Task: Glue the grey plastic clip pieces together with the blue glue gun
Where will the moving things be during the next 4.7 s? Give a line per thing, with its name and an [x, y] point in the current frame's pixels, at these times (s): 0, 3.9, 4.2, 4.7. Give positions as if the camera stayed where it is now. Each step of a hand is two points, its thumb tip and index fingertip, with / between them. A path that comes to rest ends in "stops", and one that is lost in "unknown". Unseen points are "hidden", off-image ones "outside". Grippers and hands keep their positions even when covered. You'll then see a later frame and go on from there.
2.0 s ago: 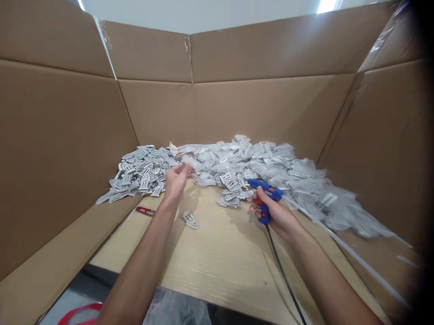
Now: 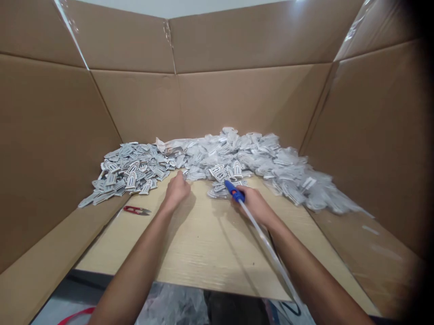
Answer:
blue glue gun: [234, 191] [250, 182] [246, 183] [246, 184]
translucent white mesh piece: hidden [202, 212] [205, 208] [224, 190]
left hand: [184, 184]/[185, 179] [203, 202]/[204, 201] [202, 192]/[203, 197] [230, 178]/[232, 188]
right hand: [233, 200]/[234, 199] [233, 187]/[243, 192] stops

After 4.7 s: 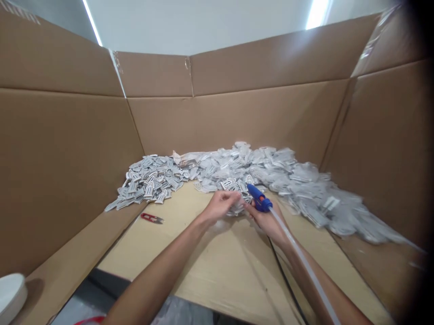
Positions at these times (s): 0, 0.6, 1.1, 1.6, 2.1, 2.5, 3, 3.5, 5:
blue glue gun: [259, 199] [256, 202] [266, 197] [272, 194] [265, 196] [273, 196] [258, 200] [252, 201] [248, 205]
grey plastic clip piece: [235, 206] [236, 209] [235, 202] [235, 205] [239, 208] [241, 203] [237, 203] [226, 202] [227, 194]
left hand: [242, 192]/[244, 203] [246, 206]/[242, 215] [241, 200]/[239, 197] [245, 201]/[242, 205] [250, 207]/[247, 207] [252, 208]/[242, 192] [251, 206]/[239, 201] [232, 190]/[230, 196] [237, 200]/[232, 195]
right hand: [242, 200]/[253, 206] [243, 206]/[244, 203] [248, 198]/[255, 202] [251, 194]/[259, 198] [246, 200]/[254, 201] [253, 194]/[258, 198] [244, 200]/[249, 200] [241, 203]/[248, 214] [237, 207]/[234, 213]

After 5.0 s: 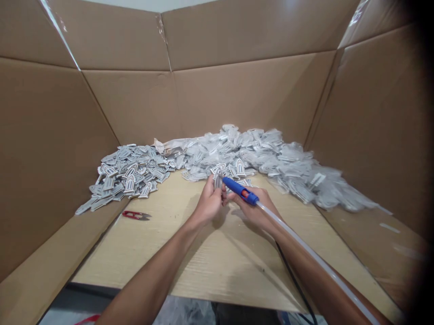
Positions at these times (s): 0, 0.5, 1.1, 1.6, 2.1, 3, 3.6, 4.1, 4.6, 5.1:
blue glue gun: [240, 190] [239, 192] [234, 197] [269, 174] [267, 174] [256, 178] [250, 183] [250, 183] [250, 183] [245, 187]
grey plastic clip piece: [218, 181] [217, 182] [218, 179] [233, 193] [234, 195] [219, 181] stops
left hand: [228, 187]/[223, 183] [228, 185]/[223, 182] [227, 187]/[221, 178] [241, 194]/[232, 193] [240, 195]/[232, 196] [227, 181]/[222, 183] [226, 181]/[219, 184] [227, 181]/[220, 184] [227, 181]/[219, 184] [223, 182]/[218, 185]
right hand: [229, 194]/[227, 201] [229, 196]/[225, 200] [237, 199]/[237, 200] [261, 166]/[252, 179] [256, 168]/[250, 181] [252, 175]/[245, 192] [243, 181]/[242, 203] [241, 181]/[245, 206] [240, 181]/[247, 206] [233, 188]/[241, 201]

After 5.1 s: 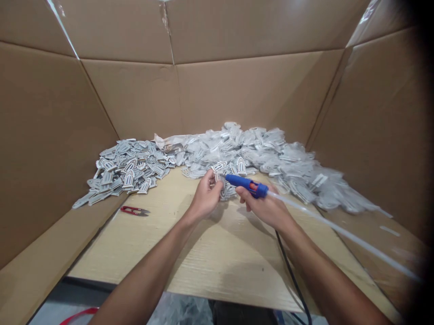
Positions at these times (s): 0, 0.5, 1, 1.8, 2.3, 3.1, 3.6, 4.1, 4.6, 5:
blue glue gun: [247, 185] [249, 184] [263, 174] [263, 175] [257, 176] [267, 173] [245, 187] [226, 204] [236, 201] [232, 203]
grey plastic clip piece: [218, 179] [224, 187] [240, 203] [238, 204] [239, 196] [209, 197] hidden hidden hidden hidden
left hand: [224, 180]/[219, 182] [229, 183]/[223, 187] [247, 202]/[241, 207] [244, 201]/[240, 207] [244, 194]/[239, 199] [205, 187]/[203, 191] [207, 203]/[201, 191] [204, 193]/[205, 195] [214, 182]/[220, 169] [215, 175]/[215, 177]
right hand: [235, 186]/[242, 199] [237, 187]/[244, 191] [253, 170]/[246, 183] [253, 169]/[248, 183] [246, 174]/[245, 187] [255, 170]/[253, 182] [235, 197]/[240, 198] [230, 219]/[227, 212] [242, 215]/[237, 210] [239, 216]/[234, 212]

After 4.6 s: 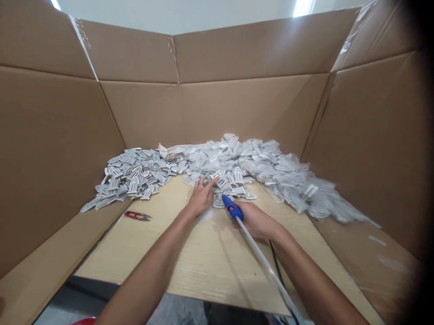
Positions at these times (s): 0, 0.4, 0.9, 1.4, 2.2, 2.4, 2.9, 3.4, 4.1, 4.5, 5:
blue glue gun: [233, 209] [229, 211] [241, 193] [258, 181] [246, 188] [242, 191] [243, 190] [247, 185] [239, 192] stops
grey plastic clip piece: [215, 177] [212, 182] [212, 185] [221, 190] [230, 201] [230, 203] [229, 203] [222, 191] [217, 184] stops
left hand: [213, 190]/[218, 177] [214, 183]/[214, 185] [211, 187]/[212, 185] [224, 187]/[224, 191] [233, 208]/[240, 203] [238, 204]/[238, 205] [237, 202]/[237, 204] [224, 187]/[221, 190] [224, 189]/[221, 183] stops
right hand: [238, 223]/[234, 217] [236, 224]/[231, 219] [237, 206]/[239, 205] [241, 190]/[245, 189] [236, 198]/[240, 196] [235, 202]/[239, 199] [236, 202]/[242, 200] [238, 192]/[241, 195] [233, 198]/[234, 203] [230, 198]/[233, 203] [229, 199]/[231, 202]

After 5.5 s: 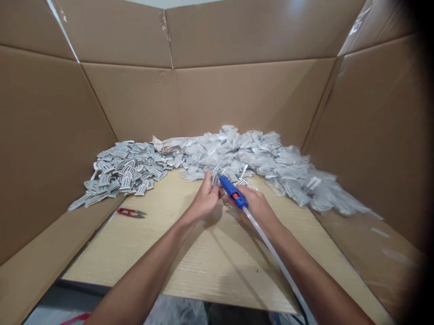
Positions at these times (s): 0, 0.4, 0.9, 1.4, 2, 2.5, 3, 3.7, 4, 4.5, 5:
blue glue gun: [233, 191] [247, 182] [273, 169] [269, 172] [268, 171] [260, 172] [248, 183] [244, 186] [239, 191] [256, 177] [252, 178]
grey plastic clip piece: [216, 178] [224, 182] [232, 192] [233, 194] [232, 193] [224, 187] [218, 182] [216, 181] [216, 180] [230, 198] [234, 203]
left hand: [222, 183]/[221, 176] [231, 186]/[225, 182] [238, 192]/[231, 197] [240, 197]/[233, 197] [238, 196]/[231, 196] [228, 180]/[223, 184] [223, 179]/[220, 181] [222, 181]/[219, 184] [221, 183]/[217, 186] [235, 196]/[232, 203] [237, 202]/[233, 210]
right hand: [228, 198]/[227, 198] [237, 186]/[240, 188] [263, 165]/[256, 179] [259, 166]/[253, 180] [259, 166]/[255, 179] [247, 174]/[245, 179] [241, 184]/[239, 201] [232, 190]/[238, 200] [229, 198]/[232, 201] [247, 172]/[244, 183] [243, 177]/[241, 194]

